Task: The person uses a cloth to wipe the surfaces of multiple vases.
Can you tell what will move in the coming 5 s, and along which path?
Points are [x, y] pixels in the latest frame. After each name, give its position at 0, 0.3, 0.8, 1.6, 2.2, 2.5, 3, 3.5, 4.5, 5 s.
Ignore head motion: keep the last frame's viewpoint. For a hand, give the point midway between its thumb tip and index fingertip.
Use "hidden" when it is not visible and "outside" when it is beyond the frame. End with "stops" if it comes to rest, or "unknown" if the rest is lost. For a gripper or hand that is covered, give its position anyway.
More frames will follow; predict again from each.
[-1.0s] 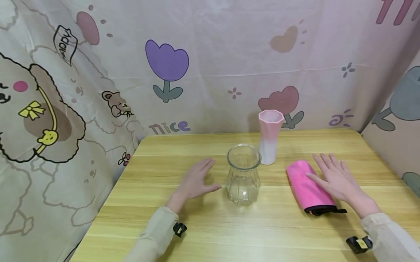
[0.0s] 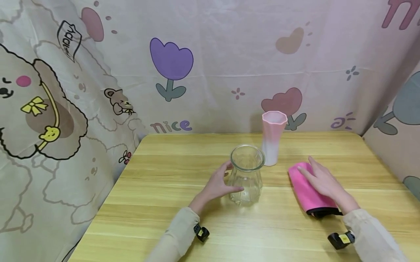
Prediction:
pink cloth with black trim: [311, 191] [311, 191] [310, 190] [308, 188] [302, 182] [287, 171] [273, 176] [271, 177] [281, 193] [283, 197]

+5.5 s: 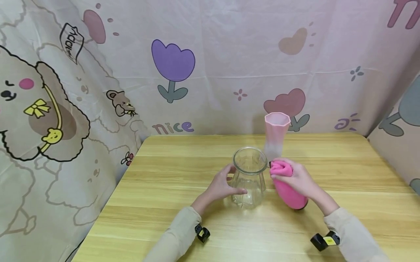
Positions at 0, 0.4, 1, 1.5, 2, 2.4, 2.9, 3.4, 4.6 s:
pink cloth with black trim: [287, 186] [281, 178] [281, 191] [279, 187] [283, 192] [287, 199] [289, 190] [287, 189] [285, 190]
left hand: [241, 181] [241, 180] [241, 181] [241, 180] [241, 181] [241, 181] [240, 176] [246, 178] [238, 170]
right hand: [269, 170] [268, 163] [260, 178] [261, 176] [262, 180] [260, 187] [269, 174] stops

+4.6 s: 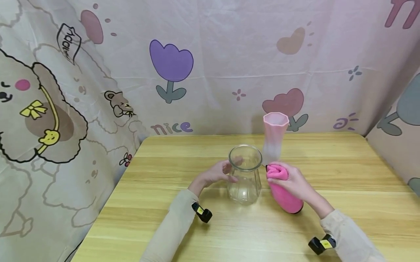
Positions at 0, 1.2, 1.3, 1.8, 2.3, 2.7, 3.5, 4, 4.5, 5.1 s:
pink cloth with black trim: [283, 190] [279, 175] [276, 174] [274, 185] [276, 187] [281, 192] [280, 174] [278, 176] [278, 189] [276, 189]
right hand: [266, 173] [265, 160] [263, 159] [256, 173] [257, 176] [257, 179] [264, 161] [262, 161] [256, 177] [257, 177]

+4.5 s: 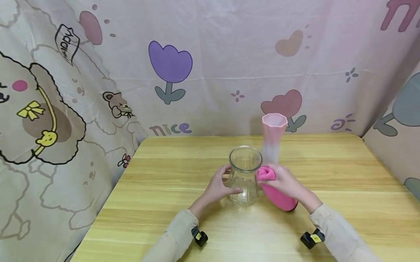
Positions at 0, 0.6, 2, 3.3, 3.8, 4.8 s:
pink cloth with black trim: [277, 190] [275, 190] [280, 188] [281, 187] [280, 188] [276, 180]
right hand: [255, 177] [256, 178] [261, 174] [263, 172] [263, 173] [262, 164]

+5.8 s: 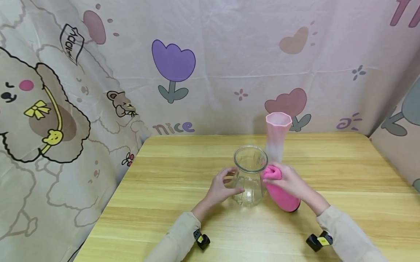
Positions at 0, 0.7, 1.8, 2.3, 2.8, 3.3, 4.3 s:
pink cloth with black trim: [281, 190] [288, 200] [283, 178] [284, 192] [282, 189] [286, 191] [293, 191]
right hand: [261, 178] [261, 186] [266, 164] [262, 179] [264, 178] [263, 180] [270, 176]

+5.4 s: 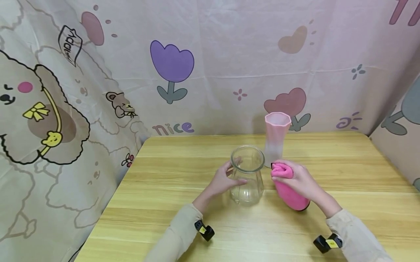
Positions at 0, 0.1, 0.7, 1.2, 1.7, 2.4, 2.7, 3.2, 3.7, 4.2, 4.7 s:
pink cloth with black trim: [289, 187] [288, 188] [286, 191] [284, 190] [279, 176] [276, 186] [284, 195] [285, 198] [287, 199] [284, 175] [278, 178]
left hand: [241, 170] [239, 170] [239, 169] [236, 179] stops
right hand: [271, 171] [271, 172] [267, 176] [265, 175] [265, 162] [258, 174] [259, 181] [258, 183] [260, 187] [268, 162] [264, 164]

